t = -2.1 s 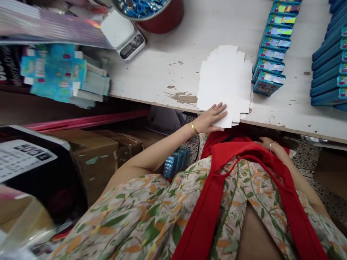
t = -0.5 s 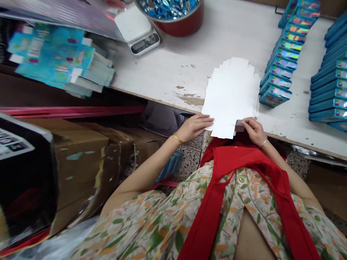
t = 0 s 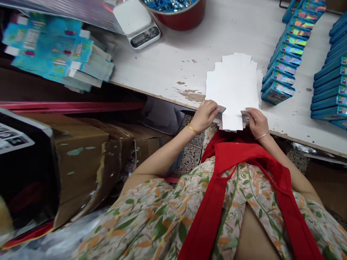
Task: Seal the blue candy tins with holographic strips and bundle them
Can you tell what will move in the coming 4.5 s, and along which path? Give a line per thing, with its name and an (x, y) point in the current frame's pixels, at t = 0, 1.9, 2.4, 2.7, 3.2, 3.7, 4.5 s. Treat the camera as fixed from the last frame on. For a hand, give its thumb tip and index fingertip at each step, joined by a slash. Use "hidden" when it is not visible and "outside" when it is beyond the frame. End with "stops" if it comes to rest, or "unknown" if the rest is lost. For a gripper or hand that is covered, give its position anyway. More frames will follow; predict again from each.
white and blue cardboard tray: (233, 92) (230, 81) (229, 81) (229, 82) (217, 99) (224, 111) (225, 112)
left hand: (219, 109)/(219, 112) (228, 118)/(225, 96) (231, 106)/(240, 95) (231, 107)/(235, 100) (243, 117)/(241, 117) (219, 103)/(222, 99) (224, 96)/(225, 97)
right hand: (247, 114)/(242, 112) (236, 110)/(231, 105) (238, 107)/(234, 110) (236, 109)/(232, 108) (242, 100)/(235, 92) (235, 110)/(232, 104) (240, 103)/(237, 101)

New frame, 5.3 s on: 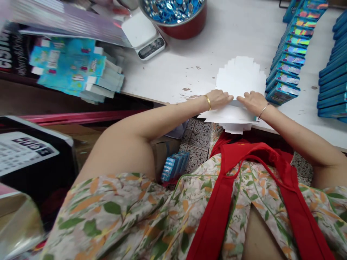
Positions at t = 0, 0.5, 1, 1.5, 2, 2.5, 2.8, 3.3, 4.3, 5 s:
white and blue cardboard tray: (230, 113) (233, 105) (233, 102) (233, 102) (234, 102) (234, 102) (238, 102) (237, 98) (236, 94) (236, 94)
left hand: (224, 98)/(227, 99) (224, 93)/(228, 93) (227, 108)/(229, 104) (226, 114)/(227, 113) (227, 111)/(229, 107) (233, 114)/(233, 112) (206, 100)/(218, 89) (229, 124)/(228, 121) (235, 113)/(237, 107) (236, 119)/(236, 120)
right hand: (244, 100)/(239, 99) (245, 94)/(240, 93) (237, 107)/(234, 93) (241, 112)/(237, 110) (238, 112)/(237, 104) (237, 112)/(234, 104) (226, 123)/(219, 112) (241, 121)/(242, 121) (241, 114)/(241, 106) (240, 121)/(238, 112)

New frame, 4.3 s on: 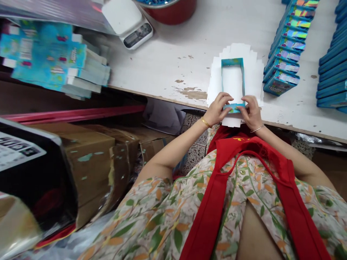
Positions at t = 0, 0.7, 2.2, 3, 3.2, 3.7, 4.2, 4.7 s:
white and blue cardboard tray: (233, 85) (234, 85) (281, 123) (267, 119) (263, 120) (267, 115) (270, 115) (294, 115)
bunch of three blue candy tins: (281, 74) (281, 74) (280, 80) (317, 101) (299, 108) (318, 93) stops
bunch of three blue candy tins: (291, 38) (291, 38) (291, 38) (291, 38) (291, 38) (291, 38) (282, 56) (315, 80)
left hand: (232, 106)/(234, 100) (234, 112)/(234, 114) (265, 94)/(283, 55) (276, 114)/(301, 69) (269, 116)/(294, 90) (273, 78)/(288, 34) (266, 73)/(285, 33) (273, 104)/(291, 38)
right hand: (239, 107)/(239, 99) (238, 114)/(236, 105) (282, 141)/(289, 128) (272, 129)/(278, 117) (270, 129)/(276, 116) (273, 127)/(277, 115) (274, 125)/(277, 116) (272, 93)/(304, 47)

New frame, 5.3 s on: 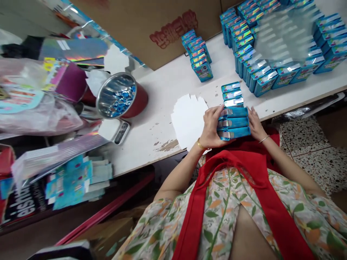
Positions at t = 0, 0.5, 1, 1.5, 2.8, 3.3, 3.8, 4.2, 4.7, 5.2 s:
white and blue cardboard tray: (237, 124) (234, 119) (235, 116) (235, 116) (235, 116) (237, 115) (232, 115) (172, 139) (200, 151) (202, 149)
bunch of three blue candy tins: (233, 95) (233, 95) (233, 95) (233, 95) (233, 95) (233, 91) (230, 89) (141, 138) (185, 140) (194, 134)
bunch of three blue candy tins: (234, 123) (235, 117) (236, 117) (236, 117) (236, 117) (237, 115) (230, 119) (167, 164) (188, 172) (194, 165)
clear plastic bag: (285, 35) (285, 35) (285, 35) (280, 39) (303, 51) (242, 118) (239, 118) (197, 118) (190, 121) (185, 116)
left hand: (235, 141)/(221, 102) (233, 132)/(238, 106) (243, 131)/(242, 107) (237, 113)/(238, 100) (263, 81)/(260, 86) unknown
right hand: (246, 119)/(244, 108) (242, 123)/(238, 114) (269, 57)/(273, 45) (276, 50)/(276, 53) (311, 55)/(307, 45) (251, 115)/(248, 113) (245, 114)/(242, 106) (199, 122)/(193, 121) (207, 123)/(208, 126) (201, 121)/(202, 123)

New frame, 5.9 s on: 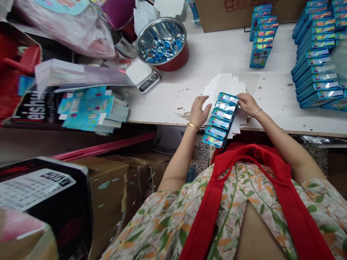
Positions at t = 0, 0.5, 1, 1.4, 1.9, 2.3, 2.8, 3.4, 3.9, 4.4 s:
clear plastic bag: (226, 87) (230, 78) (238, 70) (229, 72) (225, 72) (228, 76) (224, 78) (226, 84) (227, 86) (228, 88)
left hand: (213, 104)/(211, 100) (218, 94)/(216, 97) (218, 95)/(213, 102) (217, 96)/(212, 104) (216, 98)/(212, 105) (214, 101)/(211, 108) (215, 101)/(212, 108) (215, 107)/(214, 111) (214, 111)/(218, 108) (215, 112)/(216, 112)
right hand: (235, 101)/(231, 102) (241, 96)/(238, 99) (239, 99)/(238, 102) (238, 101)/(236, 105) (236, 102)/(234, 97) (238, 106)/(239, 107) (240, 107)/(239, 111) (240, 113)/(240, 117) (237, 115)/(240, 115) (239, 114)/(240, 120)

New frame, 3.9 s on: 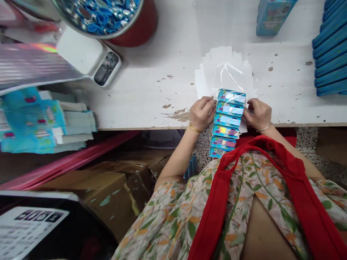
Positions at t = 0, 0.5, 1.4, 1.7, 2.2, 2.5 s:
clear plastic bag: (229, 68) (230, 71) (228, 76) (228, 79) (224, 77) (228, 80)
left hand: (214, 105)/(219, 101) (216, 106)/(216, 105) (215, 103)/(216, 105) (214, 111)/(215, 113) (215, 112)/(212, 118) (213, 110)/(210, 107)
right hand: (243, 107)/(245, 105) (243, 104)/(245, 111) (243, 111)/(244, 115) (242, 113)/(243, 119) (241, 113)/(242, 120) (240, 110)/(242, 107)

